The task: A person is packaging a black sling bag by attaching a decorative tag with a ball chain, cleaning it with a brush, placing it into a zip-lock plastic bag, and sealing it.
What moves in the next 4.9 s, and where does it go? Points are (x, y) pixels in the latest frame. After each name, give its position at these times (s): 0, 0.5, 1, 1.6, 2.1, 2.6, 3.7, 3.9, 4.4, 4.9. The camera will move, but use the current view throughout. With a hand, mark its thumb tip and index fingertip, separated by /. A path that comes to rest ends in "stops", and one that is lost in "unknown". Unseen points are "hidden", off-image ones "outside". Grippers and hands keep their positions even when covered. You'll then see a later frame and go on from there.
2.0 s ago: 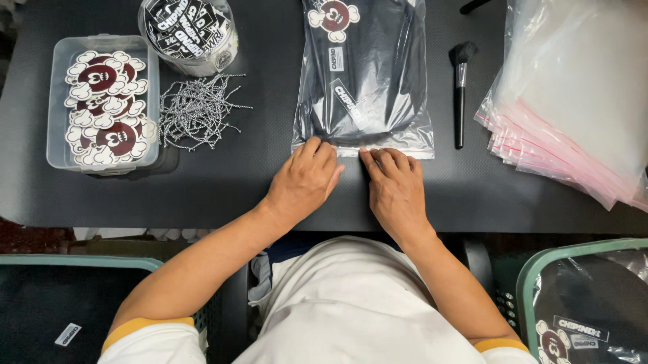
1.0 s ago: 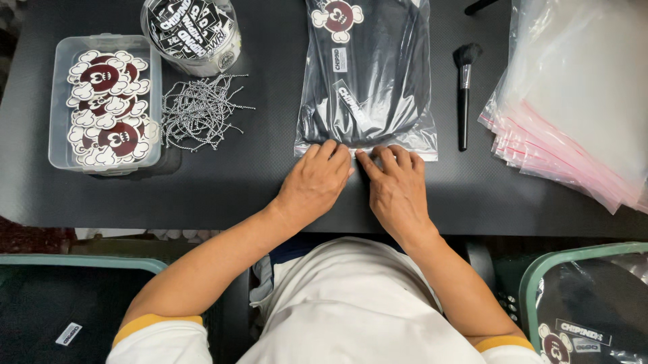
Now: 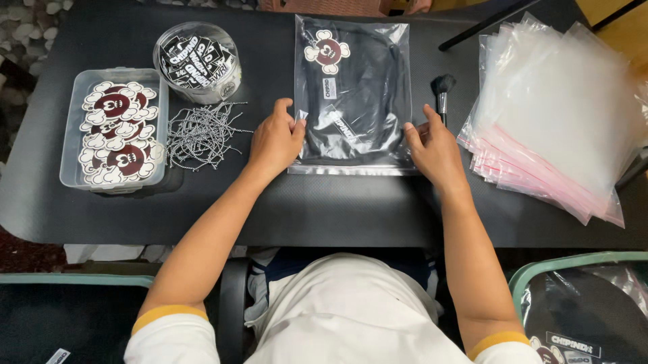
clear zip-lock bag containing black sling bag: (353, 93) (350, 113) (351, 114) (352, 118) (351, 122) stops
black makeup brush: (442, 115) (442, 115) (442, 115) (442, 115) (442, 115) (440, 71) (404, 54) (342, 60) (364, 80) (391, 95)
left hand: (302, 125)/(289, 106) (301, 69)/(285, 70) (298, 55)/(290, 56) (299, 45)/(298, 48) (312, 56)/(299, 44) (305, 51)/(295, 46) stops
right hand: (407, 128)/(423, 112) (402, 79)/(412, 78) (405, 70)/(410, 69) (403, 71)/(406, 68) (438, 131)/(460, 116) (452, 102)/(448, 89) (409, 64)/(410, 59) (361, 71)/(359, 62) (400, 80)/(398, 76) (407, 114)/(407, 108)

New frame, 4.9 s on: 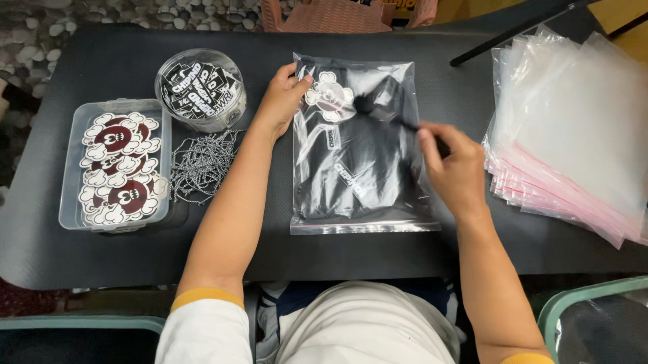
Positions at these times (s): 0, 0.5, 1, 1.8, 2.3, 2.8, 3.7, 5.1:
black makeup brush: (403, 120) (408, 157) (430, 114) (373, 121) (447, 155) (460, 160) (426, 72) (455, 135)
left hand: (308, 77)/(297, 66) (308, 76)/(297, 65) (304, 72)/(298, 64) (308, 73)/(302, 66) (308, 76)/(302, 66) (306, 73)/(303, 65) (300, 65)/(305, 65) (303, 69)/(300, 65)
right hand: (421, 139)/(420, 133) (440, 164)/(434, 164) (438, 125)/(441, 110) (407, 118)/(398, 115) (483, 160)/(469, 162) (489, 178)/(475, 175) (438, 84)/(435, 75) (475, 154)/(472, 144)

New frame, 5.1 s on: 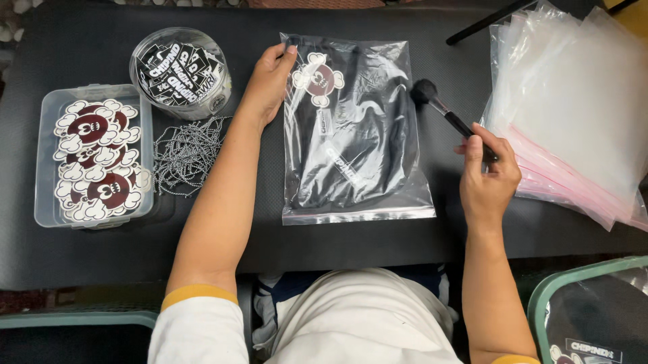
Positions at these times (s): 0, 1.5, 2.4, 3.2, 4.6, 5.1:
clear zip-lock bag containing black sling bag: (353, 127) (440, 118) (356, 143) stops
black makeup brush: (454, 119) hidden (458, 115) (380, 82) (448, 108) (405, 185)
left hand: (292, 48)/(290, 45) (318, 64)/(311, 46) (301, 55)/(305, 54) (296, 53)/(300, 55) (303, 51)/(302, 50) (300, 50)/(300, 49)
right hand: (474, 139)/(470, 128) (459, 87)/(484, 73) (464, 136)/(471, 126) (386, 109)/(386, 93) (473, 130)/(462, 128) (452, 175)/(441, 176)

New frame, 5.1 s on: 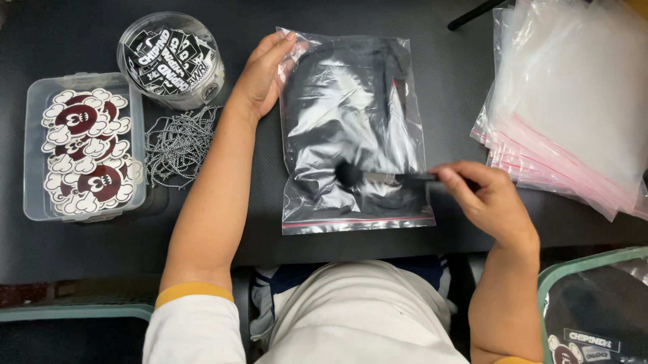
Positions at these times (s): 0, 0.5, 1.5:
black makeup brush: (403, 177) (400, 69) (456, 164)
left hand: (295, 36)/(295, 35) (292, 32)/(293, 37) (312, 57)/(303, 33)
right hand: (452, 166)/(440, 168) (409, 106)/(411, 87) (498, 192)/(483, 181)

